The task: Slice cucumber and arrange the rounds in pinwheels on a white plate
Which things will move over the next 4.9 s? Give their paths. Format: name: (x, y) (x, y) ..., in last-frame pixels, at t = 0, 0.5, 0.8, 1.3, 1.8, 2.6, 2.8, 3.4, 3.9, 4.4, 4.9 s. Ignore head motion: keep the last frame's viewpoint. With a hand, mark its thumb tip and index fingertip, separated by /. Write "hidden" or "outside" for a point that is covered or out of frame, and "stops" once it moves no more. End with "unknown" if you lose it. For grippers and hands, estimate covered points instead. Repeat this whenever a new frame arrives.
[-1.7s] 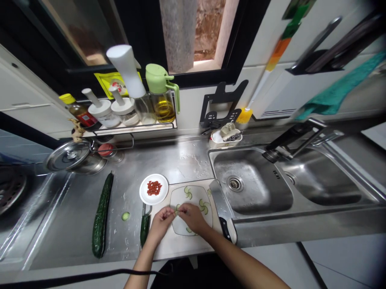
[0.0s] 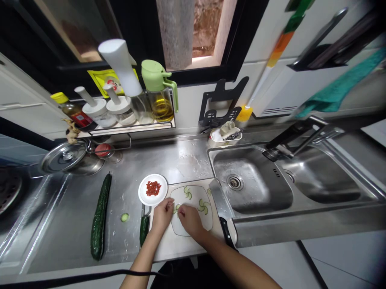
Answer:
small red chili piece: hidden hidden hidden hidden hidden hidden hidden (156, 196) (150, 198) (175, 209) (177, 210)
left hand: (171, 205)/(174, 200) (172, 205)/(174, 200) (171, 205)/(174, 200) (171, 205)/(175, 203) (158, 203)/(160, 200) (154, 194)/(157, 194) (154, 196)/(156, 195) (158, 197)/(159, 201) (155, 196)/(155, 202) (173, 211)/(175, 210) (175, 212)/(176, 211)
right hand: (181, 213)/(178, 215) (181, 211)/(178, 215) (181, 212)/(177, 214) (181, 213)/(177, 214) (186, 218)/(183, 220) (188, 221)/(186, 224) (188, 221)/(186, 224) (188, 222)/(186, 225) (188, 222)/(185, 225) (188, 221)/(185, 222) (183, 216)/(177, 210)

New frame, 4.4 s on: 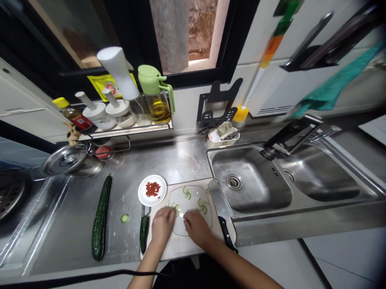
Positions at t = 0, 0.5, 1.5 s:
right hand: (187, 220)/(184, 222) (182, 216)/(176, 210) (183, 215)/(177, 211)

